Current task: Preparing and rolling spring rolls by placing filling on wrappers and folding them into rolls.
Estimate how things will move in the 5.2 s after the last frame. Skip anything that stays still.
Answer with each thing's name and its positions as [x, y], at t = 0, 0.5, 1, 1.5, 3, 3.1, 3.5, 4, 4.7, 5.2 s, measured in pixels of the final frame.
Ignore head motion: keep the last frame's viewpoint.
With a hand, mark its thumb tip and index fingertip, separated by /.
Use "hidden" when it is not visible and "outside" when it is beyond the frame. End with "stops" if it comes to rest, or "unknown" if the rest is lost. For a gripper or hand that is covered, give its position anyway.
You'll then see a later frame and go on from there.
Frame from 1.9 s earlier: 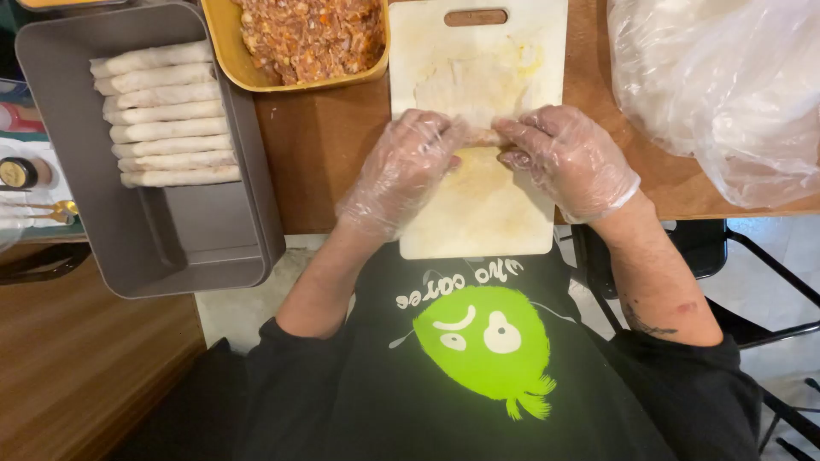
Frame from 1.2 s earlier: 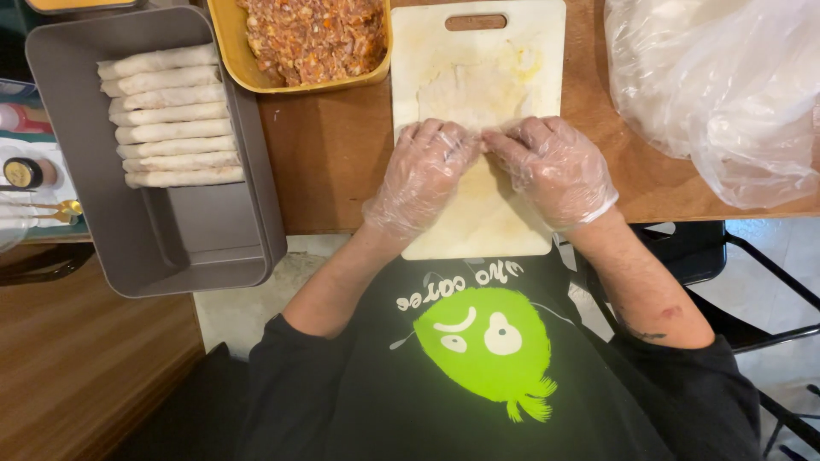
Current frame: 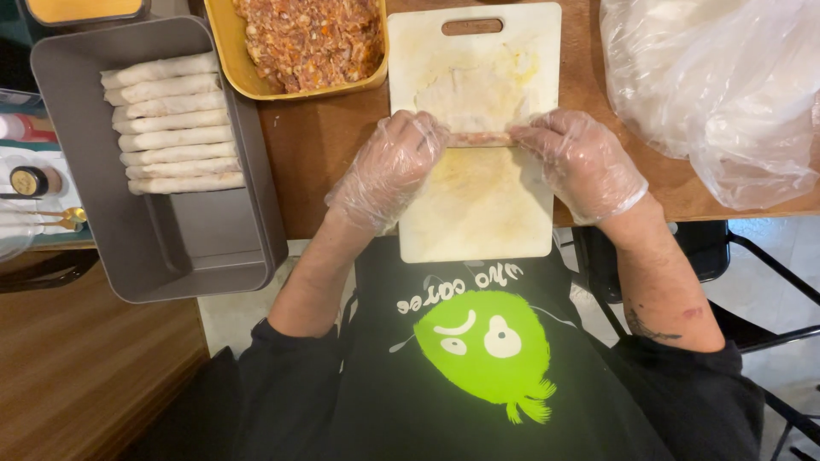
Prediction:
left hand: [439, 132]/[438, 138] [429, 131]/[428, 141] [459, 140]/[463, 140] [454, 149]/[449, 148] [500, 203]/[491, 142] [500, 203]/[490, 142] [503, 200]/[494, 141] [502, 202]/[491, 141] [501, 203]/[488, 142] [500, 204]/[487, 147]
right hand: [526, 142]/[518, 139] [530, 127]/[518, 119] [525, 142]/[511, 136] [502, 146]/[513, 137] unknown

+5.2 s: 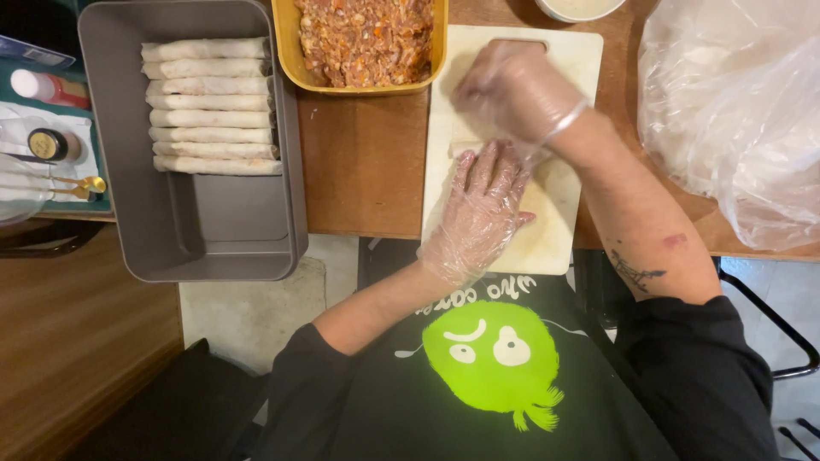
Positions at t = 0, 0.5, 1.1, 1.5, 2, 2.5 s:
spring roll: [505, 150] [513, 148] [514, 146] [513, 146] [516, 135] [522, 130]
left hand: [532, 216]/[527, 159] [530, 216]/[531, 155] [532, 216]/[533, 154] [493, 166]/[491, 140] [483, 129]/[474, 126] [490, 132]/[494, 133]
right hand: [457, 103]/[456, 109] [554, 19]/outside [538, 90]/[532, 95] [544, 153]/[539, 139] [549, 133]/[556, 126] [547, 144]/[545, 140]

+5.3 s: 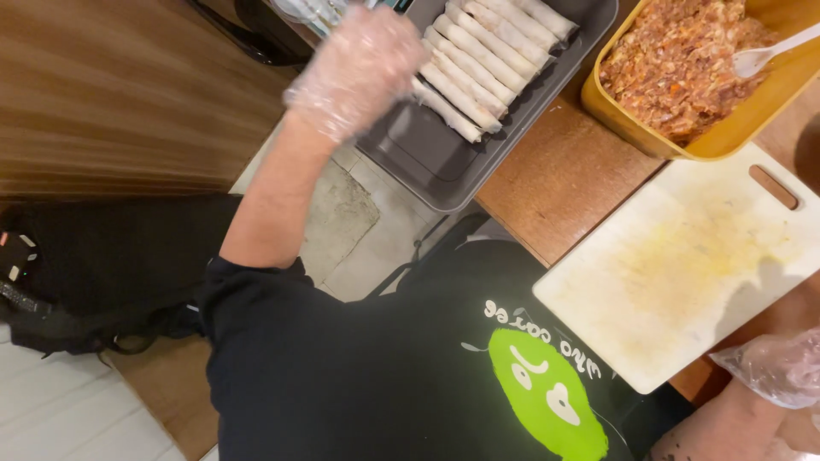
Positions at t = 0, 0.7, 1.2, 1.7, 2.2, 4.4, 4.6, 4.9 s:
spring roll: [447, 111] [468, 118] [430, 106] stops
left hand: [402, 66]/[416, 62] [467, 132]/[459, 115] [600, 272]/[559, 258] [642, 286]/[670, 269] [648, 260]/[660, 242] [632, 236]/[645, 214] [640, 246]/[652, 225] [647, 262]/[660, 238]

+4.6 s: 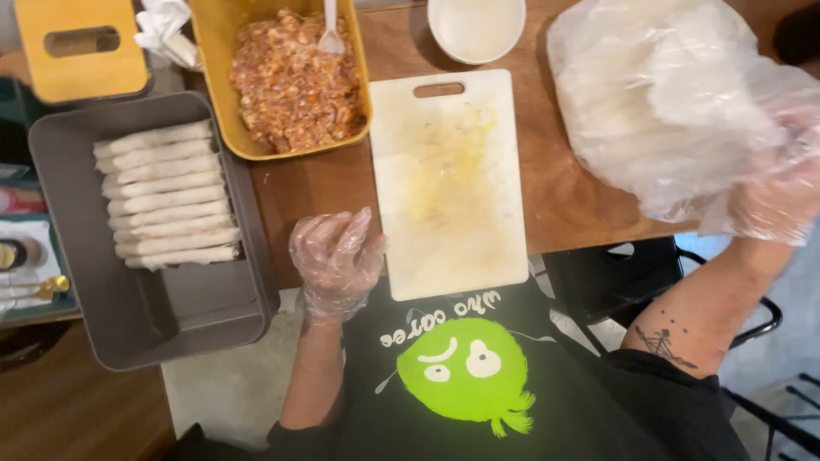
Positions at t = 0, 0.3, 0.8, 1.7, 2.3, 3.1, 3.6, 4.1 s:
thin white spring roll wrapper: hidden [766, 145] [744, 258] [438, 192] [422, 185] [428, 214] [439, 203] [439, 203]
thin white spring roll wrapper: hidden hidden hidden hidden hidden [531, 144] [662, 170] [790, 196]
clear plastic bag of wrappers: hidden [675, 111] [644, 105] [644, 105] [644, 105] [644, 105] [644, 105] [671, 111]
left hand: [380, 229]/[364, 213] [392, 235]/[377, 217] [496, 314]/[491, 254] [410, 232]/[406, 235] [414, 241]/[405, 240] [379, 257]/[376, 263] [383, 242]/[372, 235] [685, 156]/[685, 125]

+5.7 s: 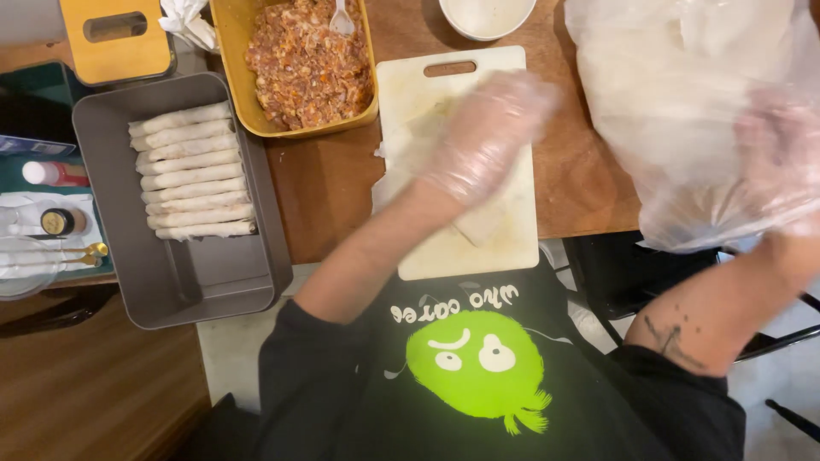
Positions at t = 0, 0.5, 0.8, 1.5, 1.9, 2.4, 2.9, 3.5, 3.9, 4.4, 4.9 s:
thin white spring roll wrapper: [429, 173] [515, 192] [505, 151] [459, 155] [452, 162] [459, 163] [449, 164] stops
clear plastic bag of wrappers: [692, 109] [669, 96] stops
left hand: [533, 148]/[542, 112] [512, 180]/[509, 184] [460, 126]/[453, 127] [405, 181]/[399, 153] [458, 230]/[458, 227] [460, 231]/[462, 226] [399, 167]/[382, 170] [368, 172]/[351, 158] [344, 176]/[321, 160] [346, 174]/[321, 162] [378, 171]/[383, 158]
right hand: [747, 121]/[768, 89] [590, 244]/[633, 144] [573, 174]/[608, 149] [506, 169]/[514, 131] [502, 163]/[516, 134] [514, 157]/[525, 132] [501, 125]/[518, 114] [380, 74]/[366, 42] [331, 64]/[336, 72] [337, 56]/[331, 59] [436, 195]/[430, 175]

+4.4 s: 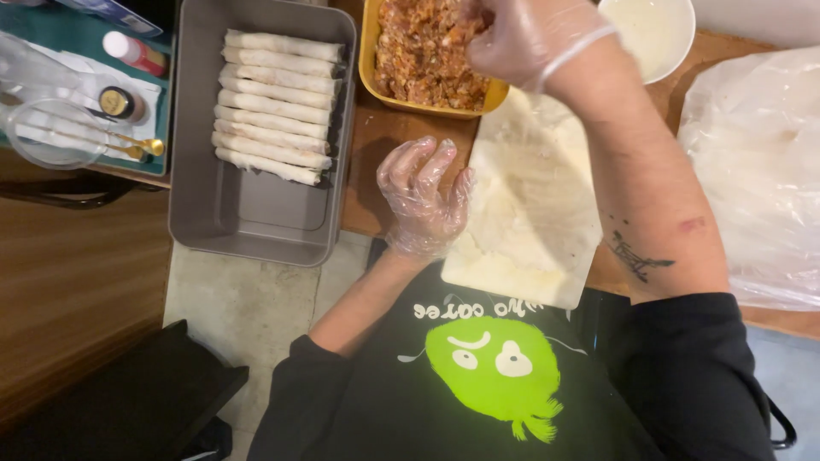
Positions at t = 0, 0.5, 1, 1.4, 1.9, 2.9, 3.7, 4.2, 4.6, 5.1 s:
portion of meat filling: hidden [522, 197] [509, 200] [529, 207] [533, 202] [529, 202] [518, 199] [505, 197] [514, 196] [522, 200]
left hand: [463, 167]/[447, 147] [482, 173]/[495, 162] [489, 198]/[511, 179] [521, 204]/[520, 198] [521, 207]/[523, 194] [519, 199]/[520, 195] [481, 185]/[508, 172] [469, 190]/[503, 176] stops
right hand: [495, 46]/[485, 46] [526, 214]/[524, 192] [512, 210]/[511, 195] [523, 218]/[532, 188] [544, 216]/[548, 193] [538, 212]/[540, 203] [533, 209]/[536, 196] [503, 197]/[505, 195] [521, 205]/[522, 198] [541, 212]/[541, 201]

